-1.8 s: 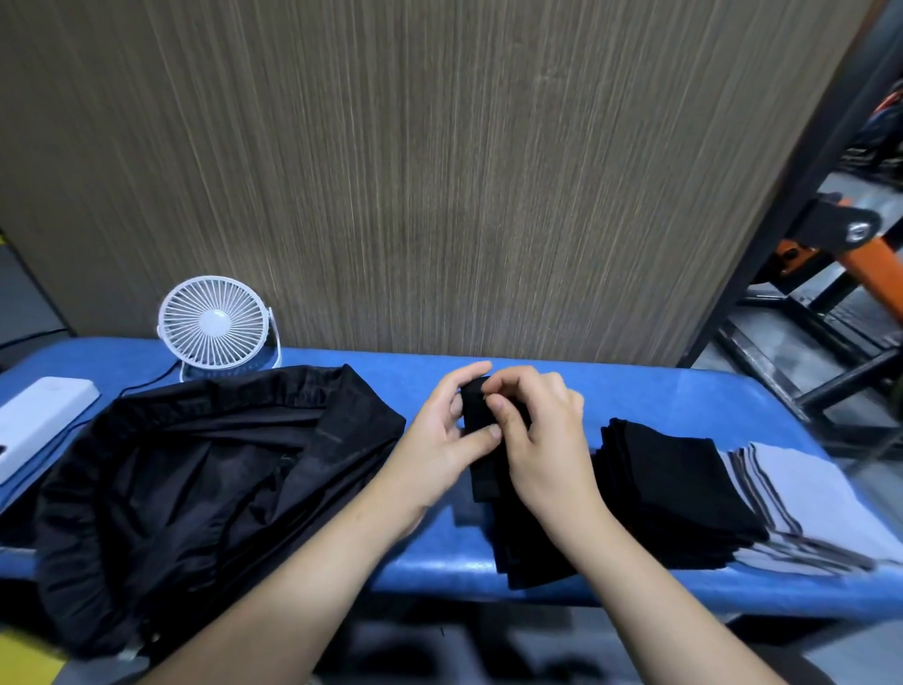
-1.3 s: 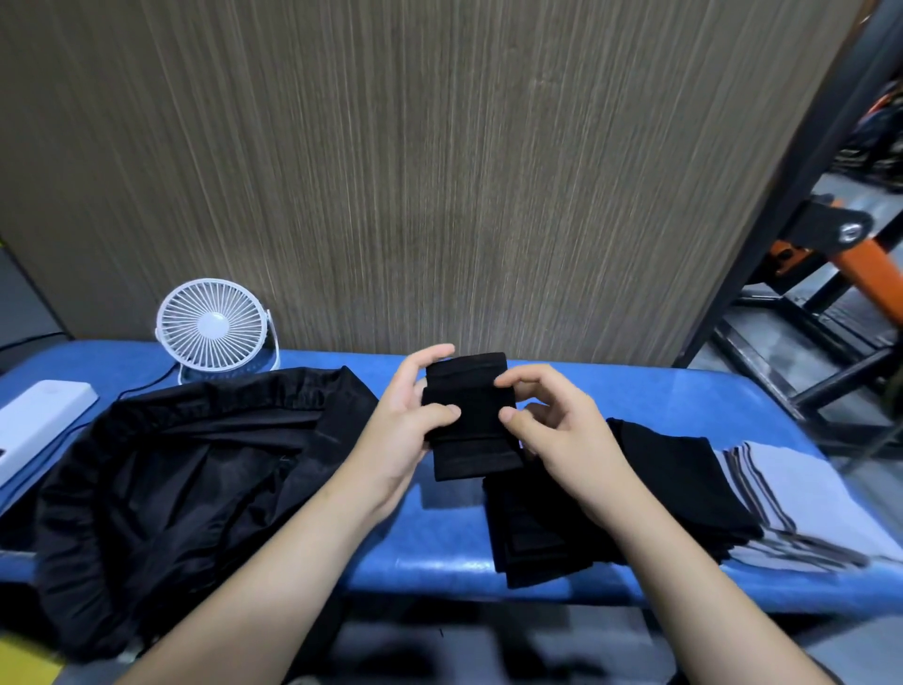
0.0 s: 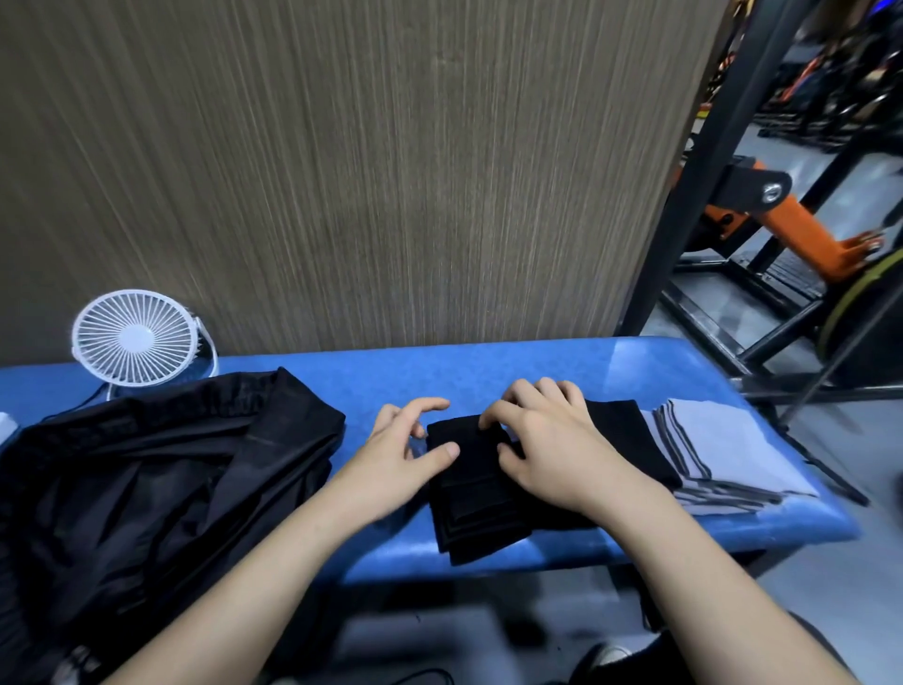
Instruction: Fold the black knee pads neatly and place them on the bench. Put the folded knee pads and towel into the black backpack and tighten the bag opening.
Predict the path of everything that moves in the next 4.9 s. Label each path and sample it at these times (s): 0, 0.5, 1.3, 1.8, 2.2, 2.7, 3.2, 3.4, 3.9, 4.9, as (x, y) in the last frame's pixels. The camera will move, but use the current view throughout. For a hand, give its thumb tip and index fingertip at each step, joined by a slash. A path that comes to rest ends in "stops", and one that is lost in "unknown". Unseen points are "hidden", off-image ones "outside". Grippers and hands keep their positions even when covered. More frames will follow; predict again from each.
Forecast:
stack of small black knee pads: (480, 503) (477, 503) (481, 499) (481, 492) (425, 450) (297, 433) (100, 454) (95, 475) (104, 488) hidden
black drawstring bag: (155, 508) (155, 508) (155, 508) (155, 508) (155, 508) (155, 508) (155, 508) (155, 508) (147, 529) (161, 515)
left hand: (454, 443)/(452, 403) (451, 454)/(434, 441) (482, 471)/(447, 432) (497, 484)/(468, 425) (426, 454)/(396, 399) (266, 426)/(245, 380) (45, 432)/(36, 411) (8, 451)/outside outside/(3, 454) (148, 481)/(157, 453)
right hand: (497, 439)/(479, 419) (471, 469)/(463, 442) (487, 474)/(484, 443) (488, 475)/(488, 443) (425, 454)/(445, 380) (300, 423)/(292, 422) (75, 443)/(135, 415) (64, 461)/(135, 431) (75, 478)/(149, 442) (148, 526)/(191, 482)

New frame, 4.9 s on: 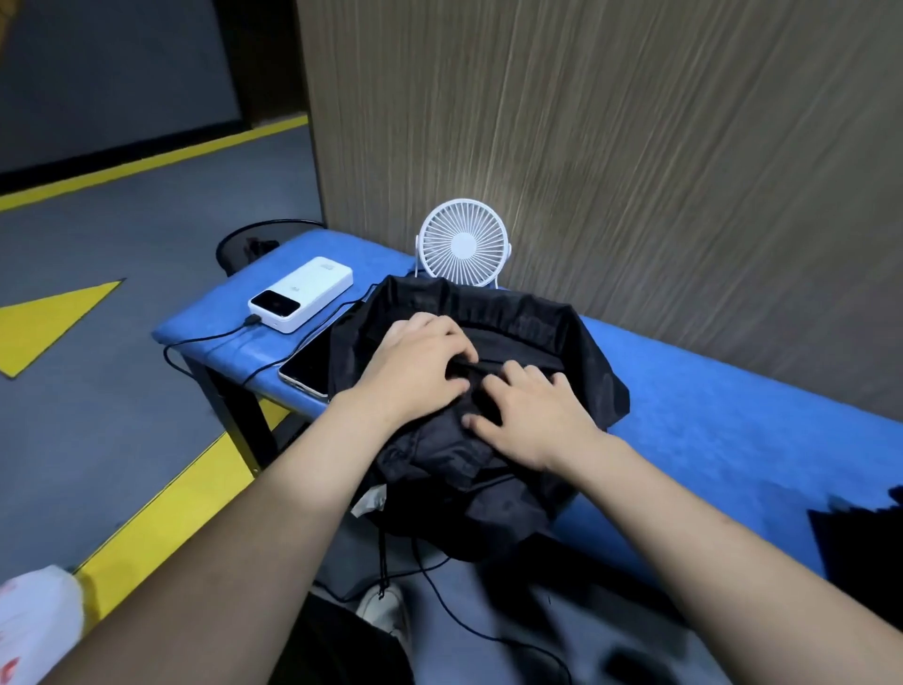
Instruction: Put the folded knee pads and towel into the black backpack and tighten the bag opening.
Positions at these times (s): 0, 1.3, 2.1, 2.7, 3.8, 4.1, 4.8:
stack of large black knee pads: (864, 554) (864, 554) (864, 554) (810, 560) (744, 523) (703, 448) (536, 335)
left hand: (468, 376)/(478, 355) (503, 358)/(511, 346) (830, 493)/(831, 491) outside (857, 578)/(769, 518) (753, 480)/(707, 421) (518, 329)/(497, 308)
right hand: (463, 414)/(487, 391) (543, 429)/(526, 415) outside (885, 542)/(895, 501) (856, 533)/(835, 506) (828, 469)/(783, 428) (567, 320)/(584, 305)

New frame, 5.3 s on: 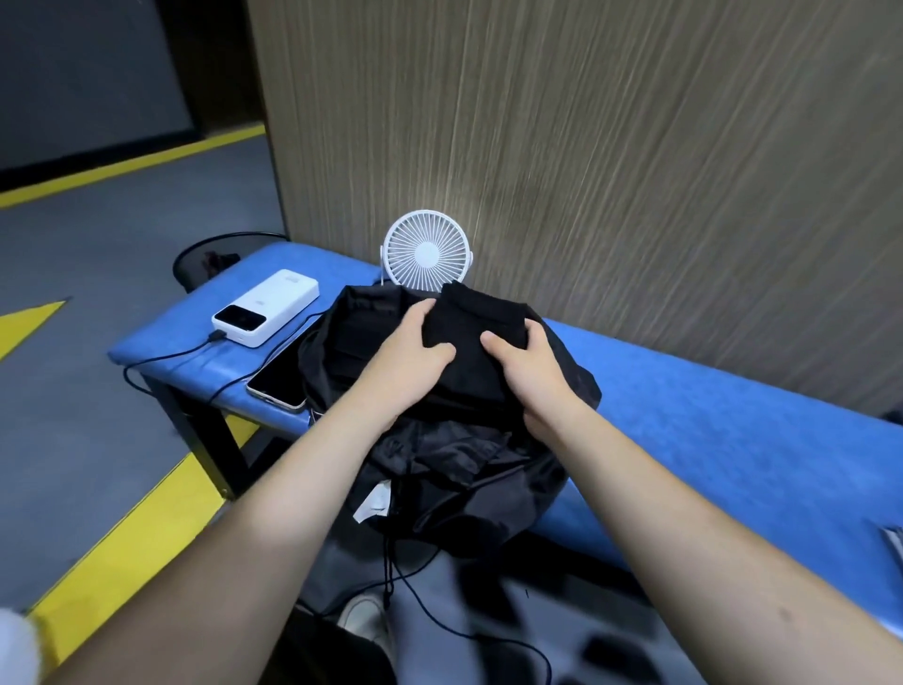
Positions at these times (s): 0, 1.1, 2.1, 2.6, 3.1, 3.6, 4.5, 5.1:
stack of large black knee pads: (473, 353) (491, 375) (485, 372) (490, 373) (470, 352) (467, 364) stops
black drawstring bag: (444, 417) (444, 417) (469, 416) (495, 419) (467, 412) (463, 411) (464, 414) (450, 413)
left hand: (453, 343)/(438, 294) (492, 373)/(496, 328) (498, 397)/(470, 348) (493, 396)/(464, 335) (515, 390)/(484, 362) (553, 420)/(573, 407) (510, 424)/(517, 403) (544, 399)/(546, 387)
right hand: (483, 333)/(499, 320) (507, 345)/(504, 337) (555, 442)/(548, 424) (642, 470)/(652, 471) (591, 417)/(575, 422) (600, 421)/(583, 416) (598, 450)/(581, 435) (593, 428)/(573, 422)

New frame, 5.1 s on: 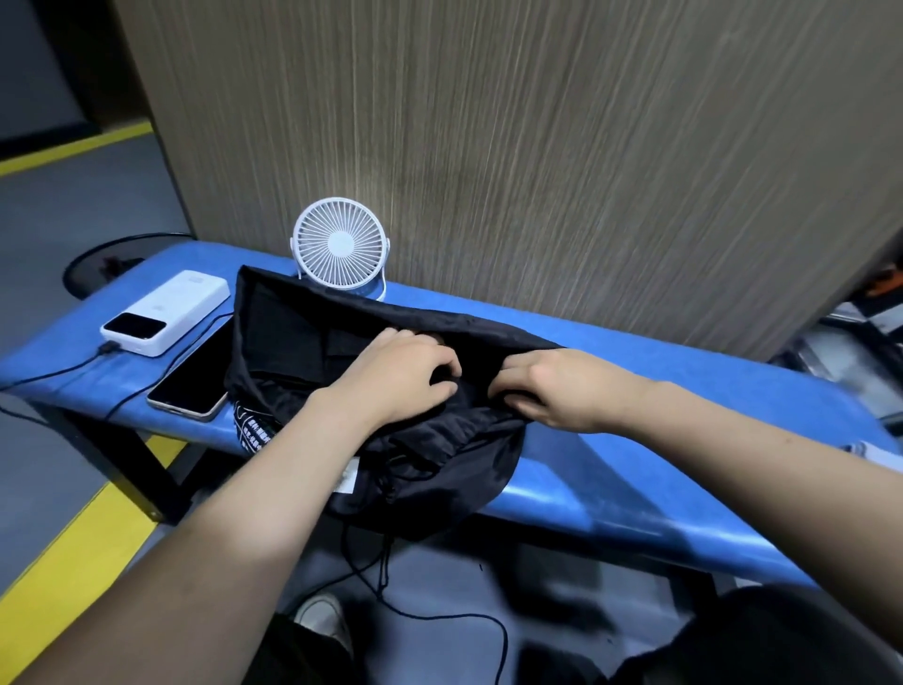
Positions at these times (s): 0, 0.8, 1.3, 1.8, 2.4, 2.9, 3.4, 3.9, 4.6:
stack of folded gray cloths: (878, 456) (878, 456) (895, 507) (826, 519) (792, 457) (691, 386) (416, 368) (427, 369) (476, 379)
black drawstring bag: (384, 403) (346, 393) (346, 393) (346, 393) (346, 393) (346, 393) (379, 404) (389, 414) (384, 409)
left hand: (461, 377)/(464, 365) (707, 435)/(695, 431) (778, 527)/(763, 509) (795, 508)/(704, 425) (768, 422)/(661, 380) (654, 340)/(601, 280) (404, 334)/(393, 290) (415, 335)/(410, 300) (476, 358)/(469, 317)
right hand: (509, 400)/(492, 396) (837, 480)/(809, 449) (885, 489)/(847, 447) (750, 469)/(780, 417) (765, 441)/(774, 385) (672, 363)/(681, 309) (497, 348)/(495, 352) (494, 466)/(474, 420) (534, 433)/(530, 419)

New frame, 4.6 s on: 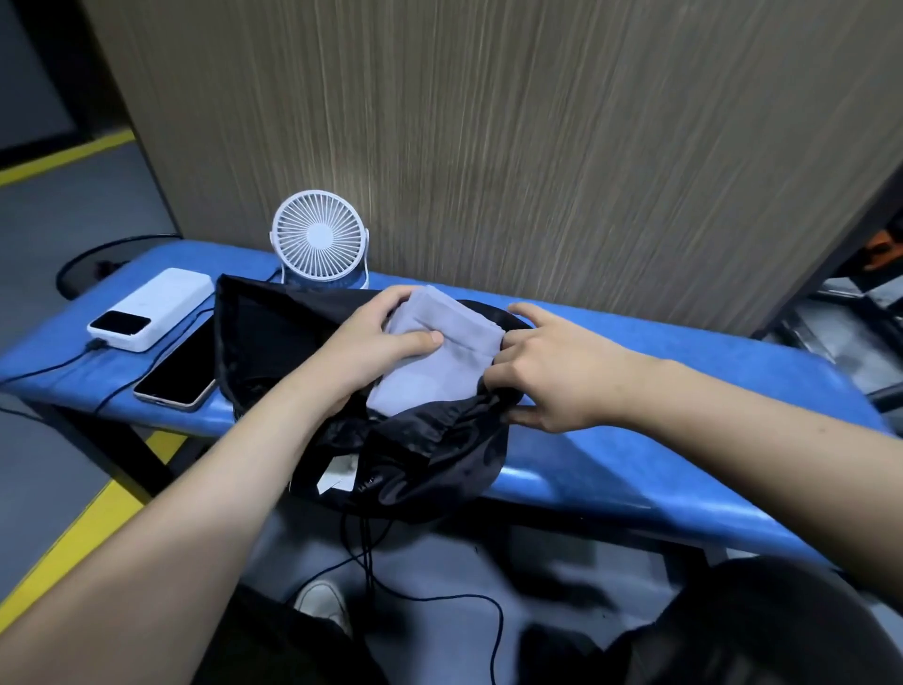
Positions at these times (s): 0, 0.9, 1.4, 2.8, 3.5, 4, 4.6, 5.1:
stack of folded gray cloths: (437, 356) (460, 359) (466, 356) (499, 339) (499, 339) (499, 339) hidden hidden
black drawstring bag: (374, 398) (387, 397) (385, 391) (454, 380) (441, 390) (439, 397) (428, 403) (427, 411)
left hand: (444, 338)/(438, 299) (496, 364)/(473, 366) (478, 346)/(483, 287) (311, 257)/(302, 235) (354, 315)/(387, 232) (429, 434)/(451, 379) (587, 391)/(619, 368) (632, 389)/(603, 357)
right hand: (505, 410)/(502, 397) (534, 373)/(513, 365) (533, 367)/(529, 367) (570, 292)/(545, 275) (505, 497)/(529, 469) (588, 414)/(609, 431) (607, 402)/(645, 380) (626, 397)/(638, 385)

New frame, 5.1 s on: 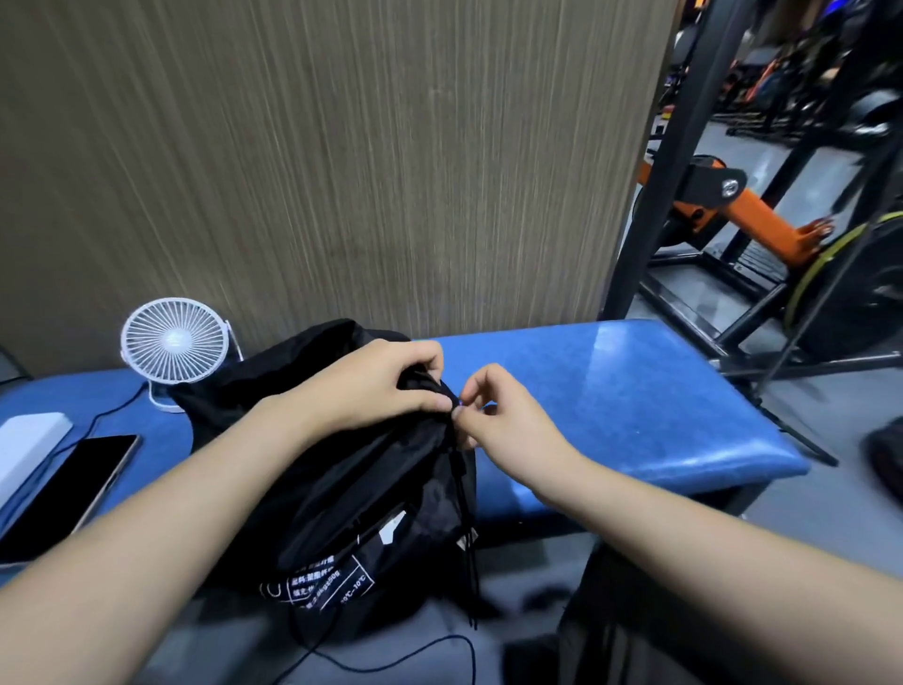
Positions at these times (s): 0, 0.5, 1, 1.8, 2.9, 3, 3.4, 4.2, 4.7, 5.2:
black drawstring bag: (339, 473) (337, 474) (349, 466) (363, 461) (380, 456) (381, 455) (388, 456) (389, 458) (374, 459) (335, 454)
left hand: (454, 407)/(429, 386) (437, 405)/(444, 377) (472, 427)/(446, 409) (463, 395)/(443, 409) (355, 401)/(337, 408) (344, 393)/(327, 398) (326, 371)/(300, 374) (324, 369)/(302, 374) (335, 376)/(313, 377) (348, 381)/(337, 374)
right hand: (454, 414)/(463, 401) (444, 445)/(444, 431) (472, 399)/(469, 397) (463, 374)/(474, 404) (469, 466)/(525, 494) (501, 485)/(545, 503) (585, 540)/(616, 549) (581, 523)/(609, 535) (492, 461)/(509, 478) (397, 454)/(420, 460)

